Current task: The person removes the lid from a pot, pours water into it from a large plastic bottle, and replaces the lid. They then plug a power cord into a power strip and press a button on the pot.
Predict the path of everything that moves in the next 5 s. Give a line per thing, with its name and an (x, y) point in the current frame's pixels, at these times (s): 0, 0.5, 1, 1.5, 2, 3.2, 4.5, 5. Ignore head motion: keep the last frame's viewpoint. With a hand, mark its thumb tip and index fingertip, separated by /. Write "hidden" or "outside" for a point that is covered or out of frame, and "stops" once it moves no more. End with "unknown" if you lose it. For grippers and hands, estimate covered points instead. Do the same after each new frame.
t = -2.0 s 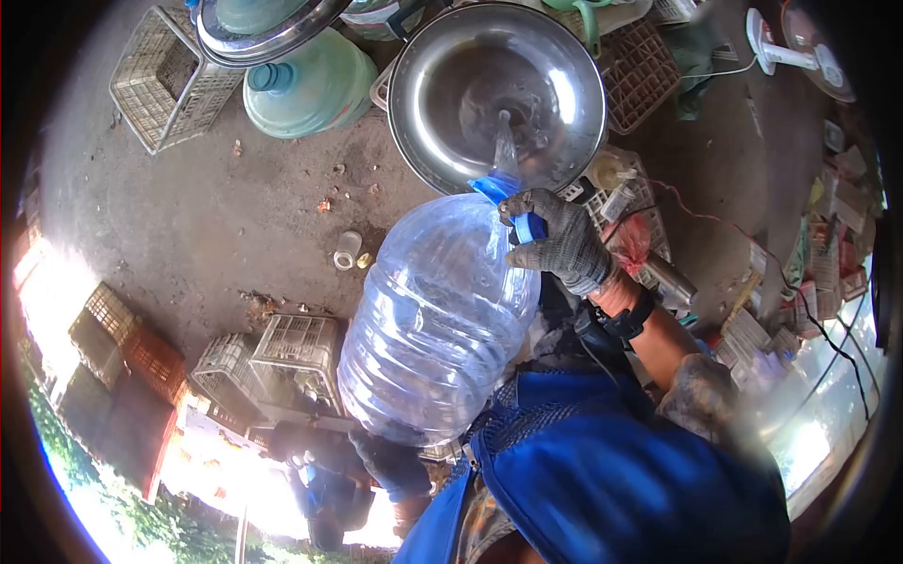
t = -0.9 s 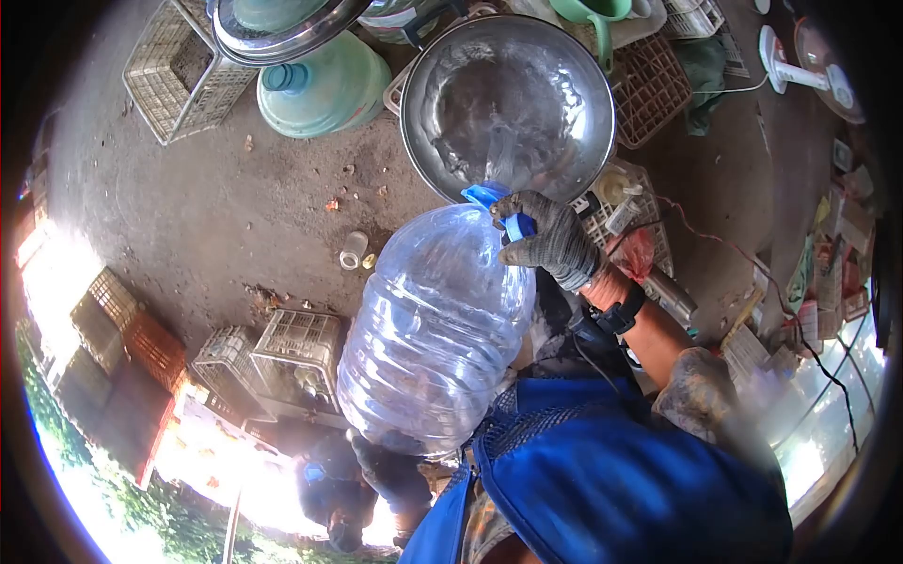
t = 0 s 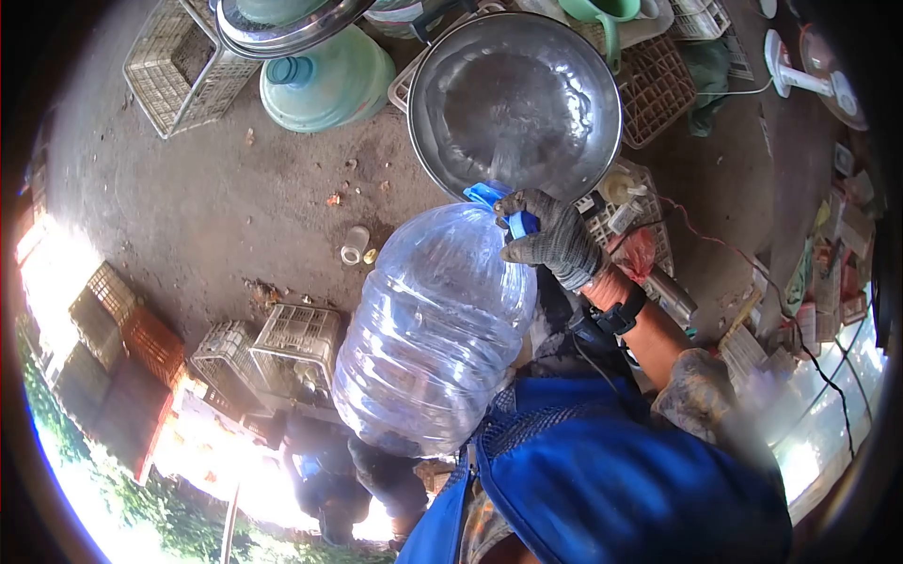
large clear plastic water bottle with blue handle: (435, 327) (435, 332) (431, 341) (438, 341) (448, 332) (447, 341) (438, 327) (421, 316)
blue bottle cap: (523, 224) (524, 235) (522, 256) (536, 277) (547, 327) (537, 318) (533, 269) (366, 490)
left hand: (357, 443)/(367, 419) (370, 445)/(371, 427) (366, 451)/(368, 433) (352, 453)/(373, 427) (360, 435)/(370, 401) (364, 443)/(377, 412) (354, 431)/(368, 403) (364, 350)/(386, 335)
right hand: (507, 258)/(502, 215) (505, 267)/(502, 224) (504, 289)/(502, 245) (514, 308)/(513, 257) (523, 344)/(526, 294) (515, 337)/(515, 290) (512, 291)/(514, 243) (426, 497)/(397, 445)

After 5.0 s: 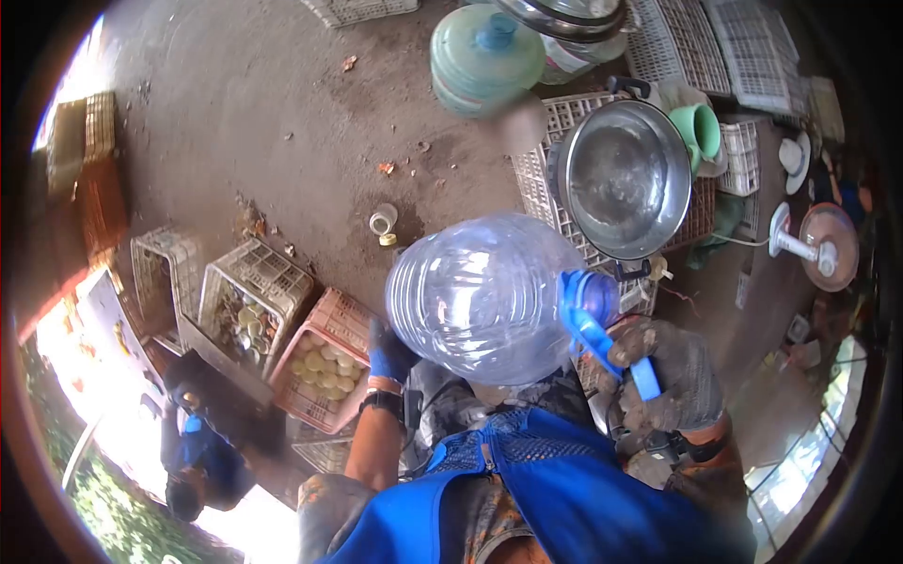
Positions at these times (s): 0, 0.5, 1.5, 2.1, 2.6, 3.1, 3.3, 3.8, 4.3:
large clear plastic water bottle with blue handle: (487, 299) (447, 211) (454, 167) stops
blue bottle cap: (645, 378) (455, 231) (456, 165) (457, 172) (466, 169) (457, 166) (460, 167) stops
steel and glass pot lid with black knob: (564, 8) (564, 8) (564, 8) (564, 8) (564, 8) (564, 8) (564, 8) (564, 8) outside
left hand: (380, 317)/(414, 311) (370, 362)/(389, 367) (425, 340)/(418, 340) (420, 338)/(414, 336) (422, 340)/(422, 338) (412, 345)/(412, 341) (407, 344)/(409, 340) (370, 335)/(373, 340) (391, 372)/(390, 375)
right hand: (618, 430)/(619, 355) (452, 257)/(445, 225) (454, 180)/(458, 151) (465, 187)/(460, 152) (457, 183)/(482, 164) (471, 175)/(474, 155) (460, 174)/(474, 149) (564, 141)/(570, 131) outside

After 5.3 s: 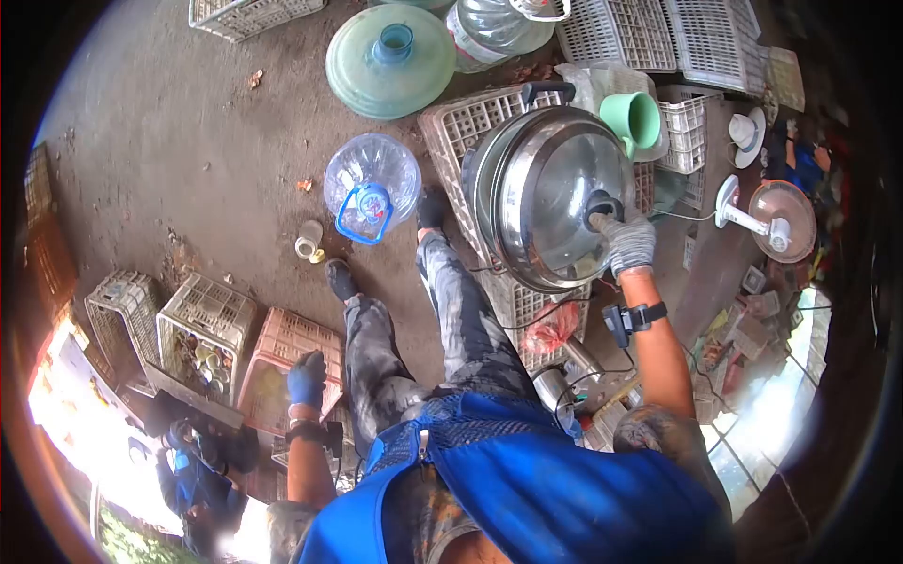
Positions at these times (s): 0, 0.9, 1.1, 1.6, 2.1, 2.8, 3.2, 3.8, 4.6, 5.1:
steel and glass pot lid with black knob: (567, 200) (550, 190) (544, 197) stops
left hand: (317, 354)/(323, 356) (338, 349)/(336, 340) (352, 335)/(351, 324) (367, 337)/(364, 328) (416, 338)/(416, 330) (413, 326)/(414, 319) stops
right hand: (594, 217)/(605, 208) (571, 210)/(588, 206) (572, 250)/(584, 240) (460, 311)/(463, 301) (475, 220)/(472, 230) (474, 193)/(471, 205) (467, 202)/(466, 211) (459, 231)/(455, 241) (473, 209)/(468, 222) (478, 205)/(472, 220)

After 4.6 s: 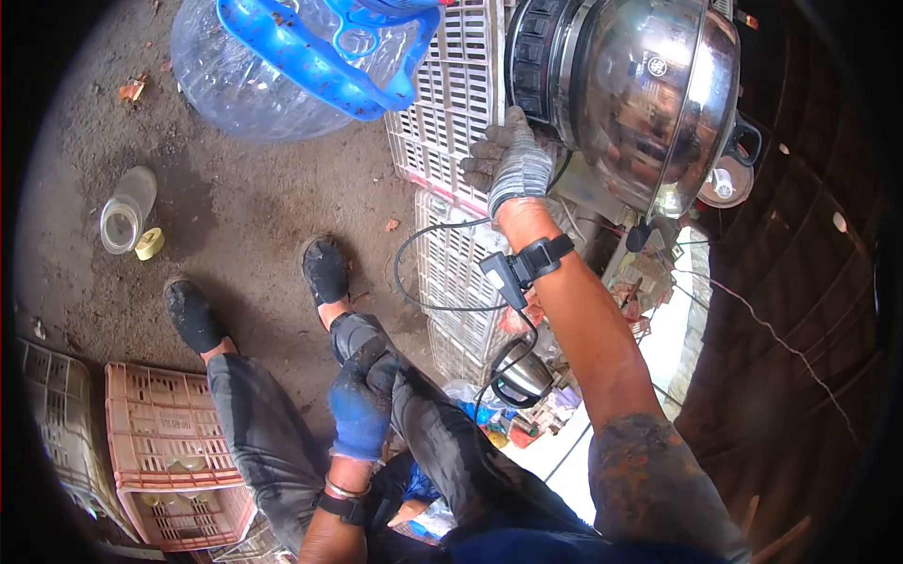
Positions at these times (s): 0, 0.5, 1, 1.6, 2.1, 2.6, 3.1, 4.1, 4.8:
left hand: (386, 364)/(378, 348) (388, 364)/(380, 348) (389, 363)/(381, 348) (387, 364)/(379, 348) (388, 365)/(379, 349) (387, 364)/(380, 349) (387, 364)/(378, 348) (397, 363)/(388, 345) (406, 353)/(397, 340)
right hand: (510, 106)/(493, 130) (523, 99)/(487, 130) (523, 99)/(484, 130) (518, 100)/(482, 128) (518, 100)/(482, 127) (521, 80)/(470, 112) (532, 77)/(475, 102) (454, 322)/(452, 321) (541, 301)/(540, 297)

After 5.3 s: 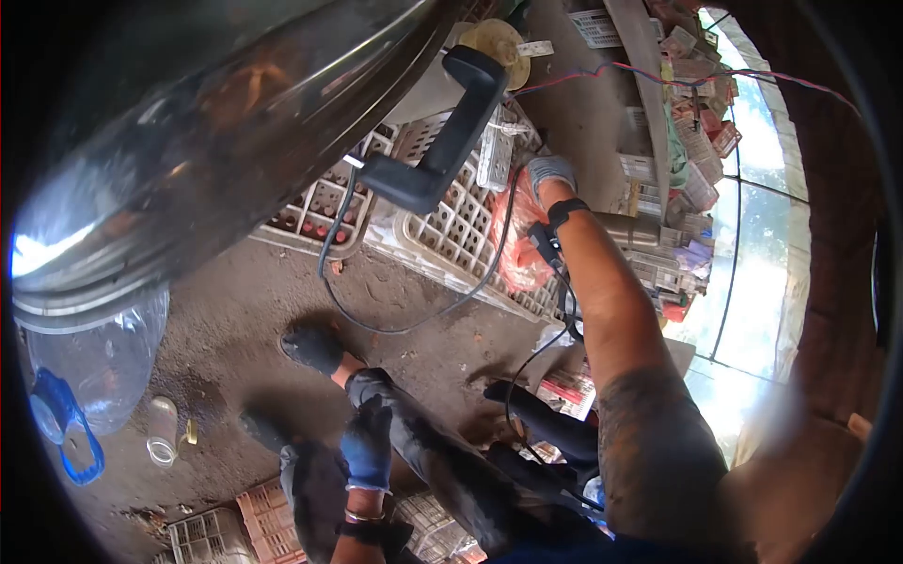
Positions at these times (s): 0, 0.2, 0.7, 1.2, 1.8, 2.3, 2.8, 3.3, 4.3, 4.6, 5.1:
black power cord with plug: (543, 149) (539, 155) (539, 141) (610, 122) (488, 286) (513, 293) (526, 180) (507, 180) (507, 175) stops
left hand: (386, 414)/(380, 407) (389, 414)/(382, 405) (383, 412)/(377, 404) (379, 402)/(371, 391) (471, 360)/(474, 343) (476, 345)/(486, 328) (427, 378)/(415, 348) (406, 393)/(389, 374) (360, 413)/(340, 396) (352, 463)/(327, 444) (317, 534)/(293, 523)
right hand: (525, 146)/(542, 154) (543, 164)/(546, 170) (541, 144)/(543, 152) (577, 174)/(572, 173) (457, 390)/(460, 374) (508, 302)/(504, 289) (519, 184)/(515, 186) (504, 192)/(509, 187) (491, 186)/(510, 174) (461, 236)/(479, 189) (176, 304)/(162, 225)

